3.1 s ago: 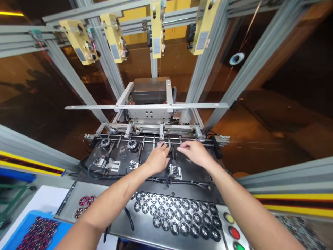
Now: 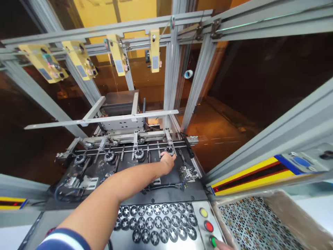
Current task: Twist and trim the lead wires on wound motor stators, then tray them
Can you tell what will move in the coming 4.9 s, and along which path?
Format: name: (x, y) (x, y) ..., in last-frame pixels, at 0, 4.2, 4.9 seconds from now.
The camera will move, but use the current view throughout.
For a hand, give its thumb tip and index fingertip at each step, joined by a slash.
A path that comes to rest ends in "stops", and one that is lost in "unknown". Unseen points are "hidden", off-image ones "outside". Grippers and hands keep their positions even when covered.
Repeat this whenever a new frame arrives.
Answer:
left hand: (176, 168)/(177, 162) outside outside

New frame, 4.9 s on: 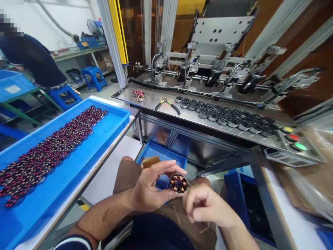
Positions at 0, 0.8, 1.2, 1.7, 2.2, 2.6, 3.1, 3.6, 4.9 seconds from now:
copper-wound motor stator: (178, 183) (179, 180) (180, 181) (181, 187) (180, 190) (180, 190) (178, 186) (179, 190) (188, 199)
left hand: (183, 196)/(176, 159) (183, 193)/(179, 157) (181, 193)/(176, 159) (183, 201)/(185, 178) (187, 200)/(185, 180) (185, 197)/(185, 180) (185, 196)/(182, 176) (187, 203)/(187, 180) (195, 218)/(195, 190)
right hand: (194, 219)/(190, 218) (187, 183)/(190, 200) (197, 207)/(199, 199) (193, 189)/(193, 201) (190, 195)/(190, 195) (195, 189)/(191, 189) (194, 189)/(191, 188) (194, 190)/(192, 197) (201, 218)/(195, 201)

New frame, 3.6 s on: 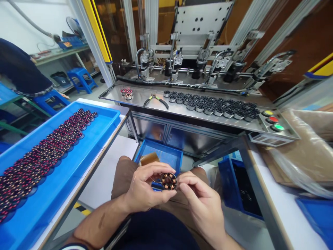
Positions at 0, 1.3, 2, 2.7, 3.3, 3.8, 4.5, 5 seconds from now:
copper-wound motor stator: (169, 181) (174, 189) (182, 188) (183, 182) (181, 184) (179, 182) (180, 188) (181, 192)
left hand: (176, 193)/(174, 171) (182, 205)/(183, 179) (192, 204)/(186, 176) (179, 187)/(190, 174) (171, 203)/(174, 164) (177, 195)/(175, 177) (187, 207)/(182, 175) (179, 208)/(183, 199)
right hand: (181, 180)/(180, 187) (185, 204)/(177, 189) (194, 194)/(190, 197) (196, 184)/(192, 191) (195, 182)/(190, 193) (194, 186)/(189, 196) (184, 180)/(182, 192) (193, 188)/(190, 201)

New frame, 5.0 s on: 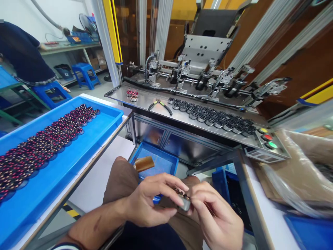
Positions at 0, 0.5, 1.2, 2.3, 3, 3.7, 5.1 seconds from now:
copper-wound motor stator: (183, 199) (187, 204) (180, 192) (184, 196) (182, 188) (182, 186) (188, 185)
left hand: (179, 215)/(186, 205) (183, 208)/(183, 192) (180, 217)/(174, 186) (179, 185)/(192, 208) (179, 178)/(195, 197) (178, 179)/(195, 187) (182, 205)/(180, 158)
right hand: (194, 195)/(190, 208) (199, 214)/(202, 202) (198, 197)/(187, 200) (201, 193)/(193, 200) (205, 189)/(198, 200) (202, 183)/(196, 195) (199, 194)/(178, 181)

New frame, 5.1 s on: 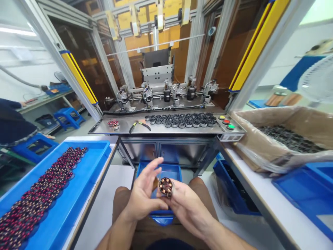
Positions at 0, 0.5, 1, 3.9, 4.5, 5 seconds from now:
copper-wound motor stator: (165, 187) (166, 190) (163, 189) (131, 191) (136, 192) (137, 194)
black and green cutting pliers: (139, 126) (139, 126) (139, 126) (167, 214) (161, 213) (164, 205)
left hand: (167, 207)/(158, 166) (174, 204)/(169, 177) (170, 200)/(165, 179) (135, 196)/(131, 185) (141, 198)/(137, 186) (134, 195)/(137, 191)
right hand: (171, 190)/(160, 187) (173, 199)/(167, 187) (176, 187)/(181, 199) (169, 225)/(155, 201) (166, 222)/(151, 199) (166, 219)/(155, 194)

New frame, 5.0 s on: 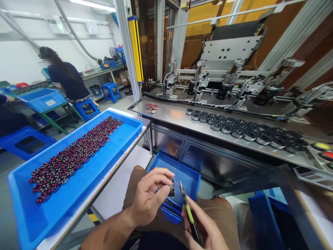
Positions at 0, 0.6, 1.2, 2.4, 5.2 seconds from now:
copper-wound motor stator: (171, 187) (172, 190) (173, 193) (178, 193) (114, 136)
black and green cutting pliers: (188, 210) (186, 221) (186, 220) hidden hidden
left hand: (168, 187)/(172, 185) (172, 194)/(175, 191) (172, 198)/(176, 196) (173, 197)/(178, 186) (117, 134)/(115, 131)
right hand: (187, 224)/(181, 194) (191, 235)/(181, 202) (192, 232)/(179, 197) unknown

